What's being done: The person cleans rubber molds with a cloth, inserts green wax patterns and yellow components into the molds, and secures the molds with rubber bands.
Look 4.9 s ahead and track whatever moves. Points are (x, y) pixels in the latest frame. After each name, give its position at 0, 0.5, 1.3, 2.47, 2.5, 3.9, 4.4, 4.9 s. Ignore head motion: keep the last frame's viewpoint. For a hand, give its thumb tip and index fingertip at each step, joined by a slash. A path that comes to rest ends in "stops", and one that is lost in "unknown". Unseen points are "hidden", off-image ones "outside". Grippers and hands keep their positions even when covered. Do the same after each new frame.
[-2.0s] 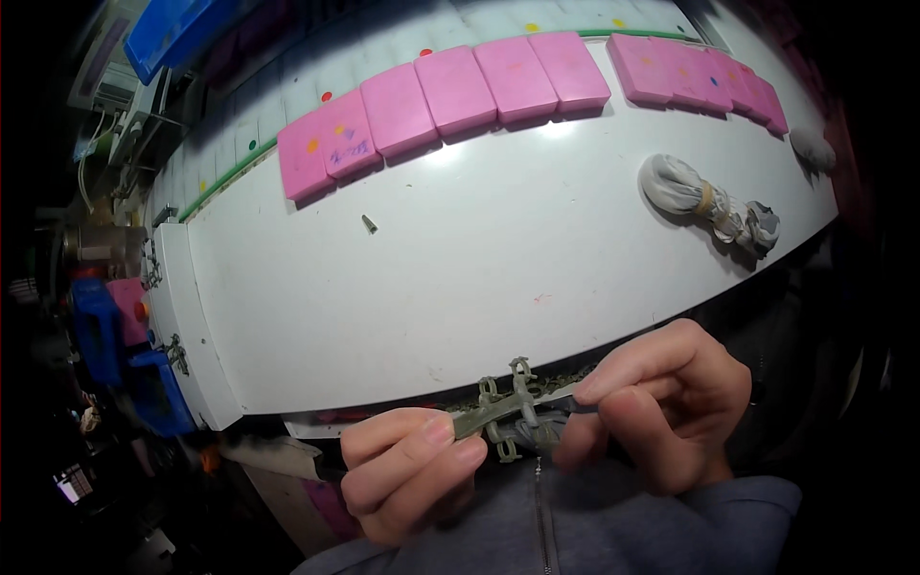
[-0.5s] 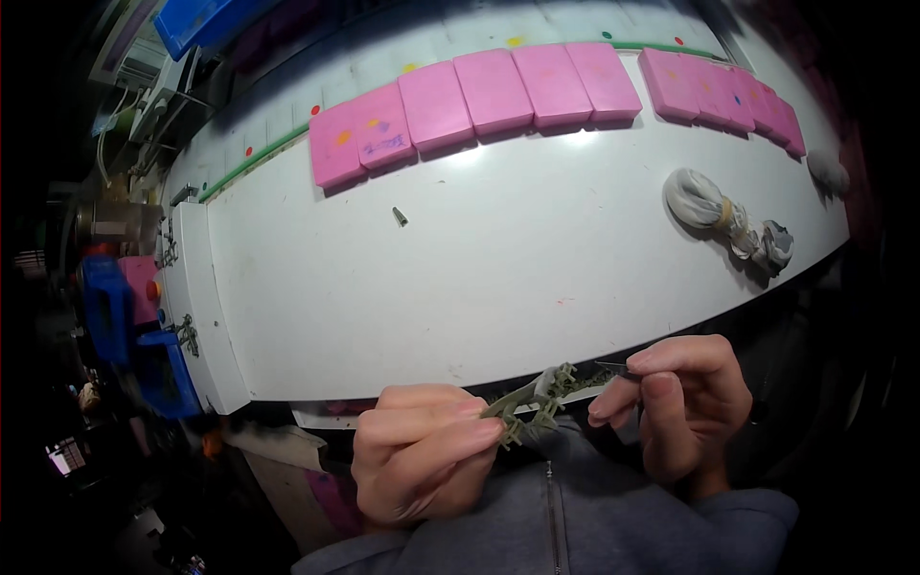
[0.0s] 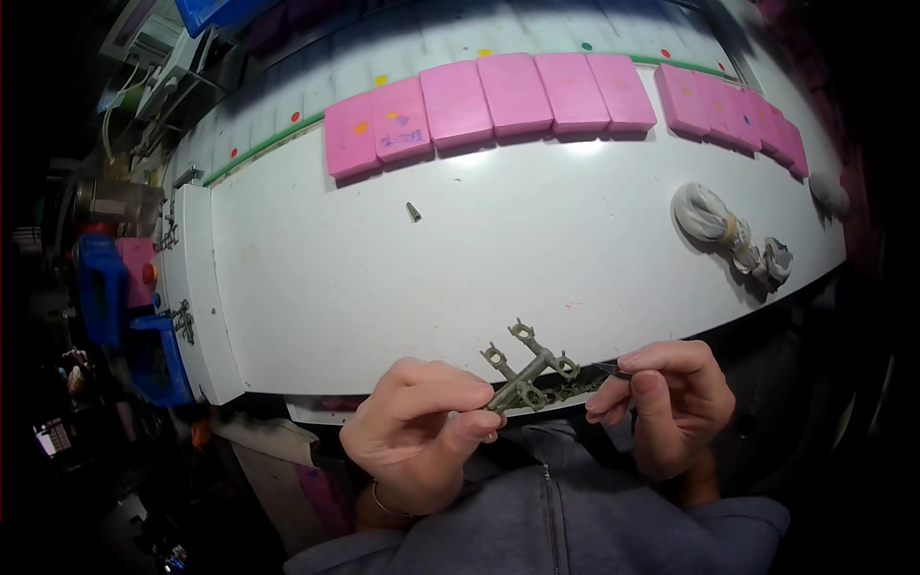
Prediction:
green branched wax pattern: (528, 374) (522, 385) (527, 368) (492, 372) (480, 376) (191, 393) (308, 278) (183, 342)
small metal blade: (609, 369) (609, 345) (591, 291) (560, 311) (553, 316) hidden hidden hidden
left hand: (496, 413)/(475, 391) (481, 409)/(476, 386) (481, 398)/(484, 378) (488, 397)/(483, 388) (484, 396)/(476, 387) (256, 412)/(242, 400) (360, 307)/(351, 280) (225, 349)/(215, 343)
right hand: (634, 374)/(629, 355) (633, 344)/(622, 330) (611, 292)/(599, 284) (577, 316)/(570, 300) (570, 322)/(563, 305) (361, 421)/(341, 404) (429, 291)/(413, 276) (447, 299)/(436, 296)

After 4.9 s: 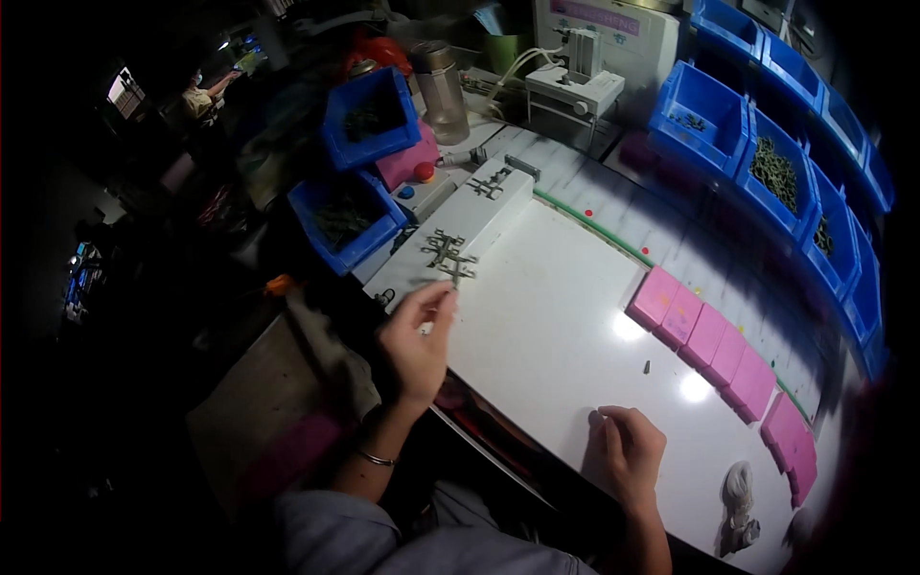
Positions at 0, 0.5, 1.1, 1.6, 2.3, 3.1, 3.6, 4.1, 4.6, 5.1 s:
green branched wax pattern: (453, 263) (427, 253) (440, 255) stops
left hand: (450, 297)/(445, 284) (421, 276)/(416, 268) (573, 560)/(564, 553) outside outside outside outside outside outside outside
right hand: (609, 419)/(607, 413) (611, 420)/(606, 413) (605, 419)/(606, 412) (615, 426)/(612, 418) (622, 429)/(621, 419) stops

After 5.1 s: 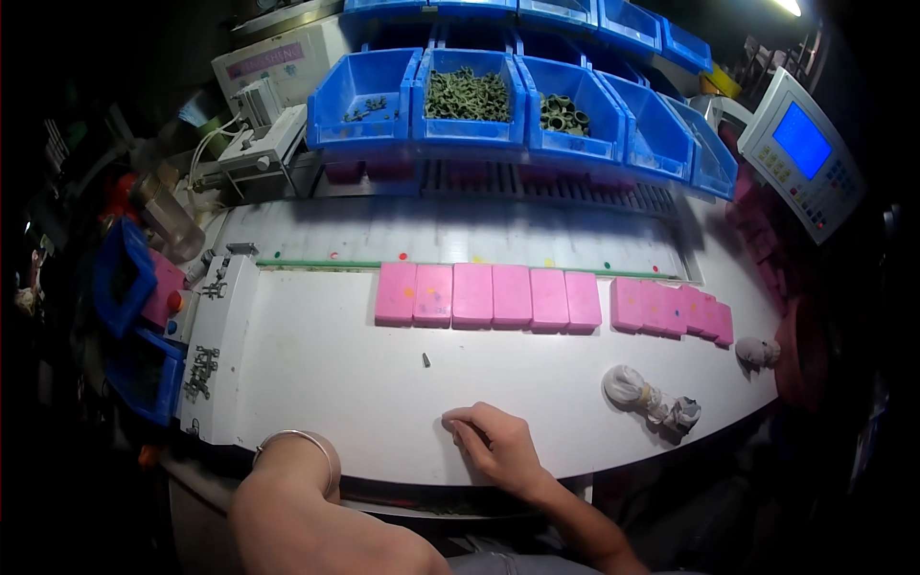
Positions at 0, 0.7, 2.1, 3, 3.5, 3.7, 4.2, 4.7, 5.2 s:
pair of pink rubber molds: (365, 171) (365, 171) (365, 171) (365, 171) (365, 181) (354, 182) (357, 184) (419, 177) (351, 412)
left hand: outside outside outside (423, 538)/(423, 529) (384, 161)/(355, 144) (370, 158)/(355, 146) (402, 173)/(381, 147) (393, 155)/(382, 152) (377, 457)/(322, 374)
right hand: (459, 423)/(449, 418) (457, 431)/(448, 424) (457, 430)/(449, 425) (459, 430)/(452, 422) (445, 448)/(439, 440) (445, 455)/(439, 448) (449, 457)/(440, 450) (466, 432)/(458, 428) (468, 419)/(460, 419)

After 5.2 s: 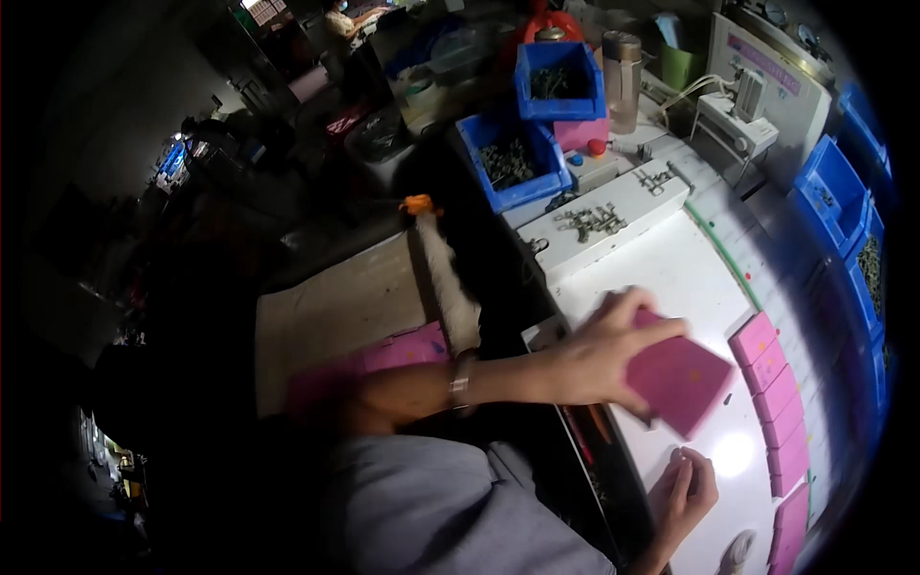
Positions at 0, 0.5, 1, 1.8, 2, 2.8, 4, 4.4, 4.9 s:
pair of pink rubber molds: (673, 377) (384, 284) (397, 289) (401, 293) (401, 293) (401, 293) hidden hidden hidden
row of pink rubber molds with black stripes: (371, 362) (371, 362) (371, 362) (371, 362) (371, 362) (369, 380) (669, 426) stops
small pink rubber mold with blue mark: (434, 344) (434, 344) (434, 344) (434, 344) (434, 344) (442, 347) (714, 508) (712, 512) (723, 514)
left hand: (637, 419)/(679, 331) (398, 306)/(371, 269) (413, 311)/(383, 268) (411, 380)/(398, 326) (375, 404)/(357, 340) (342, 415)/(326, 367) (630, 410)/(683, 379) (718, 391)/(720, 385) (624, 485)/(641, 483)
right hand: (692, 459)/(685, 453) (694, 458)/(687, 451) (643, 449)/(644, 433) (421, 377)/(408, 331) (421, 386)/(399, 332) (416, 363)/(397, 338) (674, 508)/(732, 470) (671, 515)/(738, 471) (676, 515)/(741, 474)

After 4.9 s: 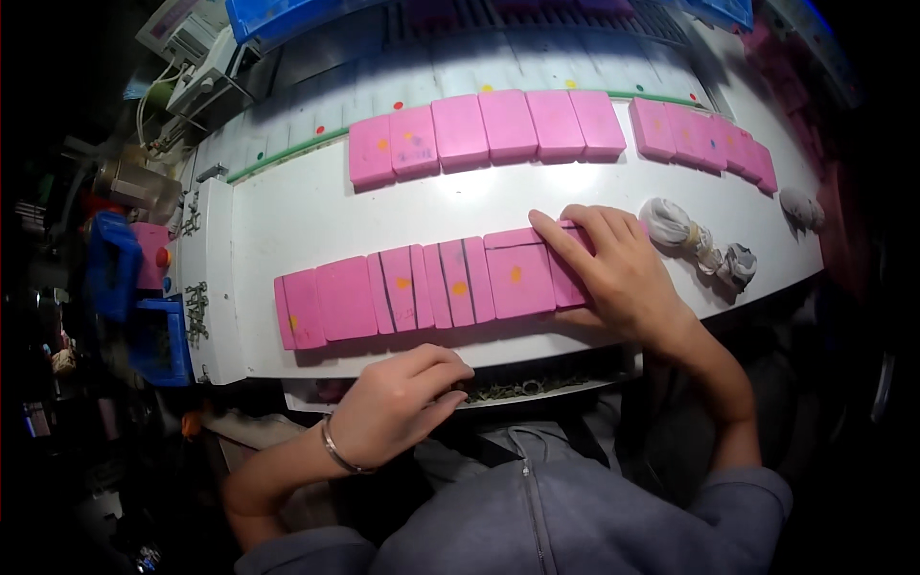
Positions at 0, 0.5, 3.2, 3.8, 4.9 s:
row of pink rubber molds with black stripes: (438, 285) (428, 268) (420, 203) stops
small pink rubber mold with blue mark: (598, 251) (612, 234) (617, 180) (550, 282) (497, 286)
left hand: (455, 394)/(463, 375) (379, 318)/(306, 236) (449, 288)/(425, 184) (562, 324)/(546, 237) (504, 327)/(480, 245)
right hand: (560, 314)/(544, 220) (562, 287)/(567, 192) (636, 209)/(625, 123) (554, 354)/(550, 282) (548, 321)/(513, 246)

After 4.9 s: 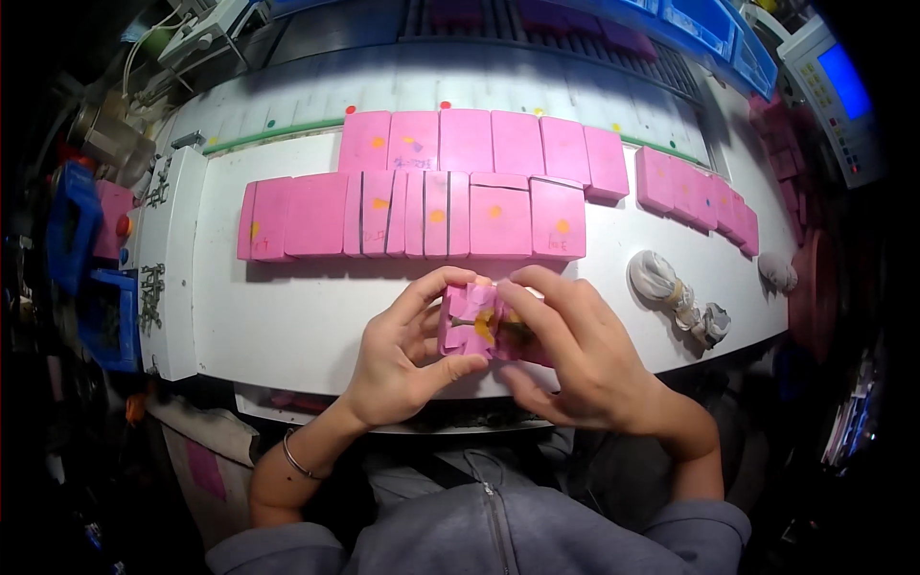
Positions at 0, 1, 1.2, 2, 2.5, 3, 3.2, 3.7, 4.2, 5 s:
small pink rubber mold with blue mark: (482, 319) (514, 329) (507, 328) (506, 299) stops
green wax ring pattern: (497, 321) (514, 326) (521, 325) (555, 320) (523, 377) (542, 374) (553, 371) (602, 312) hidden hidden
long yellow and pink mold insert: (484, 332) hidden hidden (532, 336) (494, 377) (517, 387) (521, 397) (379, 310) (415, 315) (445, 377)
short yellow and pink mold insert: hidden hidden hidden (554, 300) (546, 375) (567, 326) stops
left hand: (485, 363)/(470, 273) (499, 360)/(518, 268) (495, 359)/(512, 268) (496, 342)/(511, 251) (504, 398)/(514, 353) (517, 394)/(526, 358) (519, 398)/(533, 369) (385, 320)/(374, 296) (412, 322)/(403, 302) (444, 384)/(438, 359)
right hand: (528, 360)/(511, 284) (572, 410)/(564, 390) (515, 374)/(509, 319) (511, 367)/(539, 287) (551, 371)/(542, 359) (538, 387)/(532, 343) (534, 383)/(524, 352) (616, 292)/(566, 289) (517, 130)/(503, 134) (607, 311)/(606, 288)

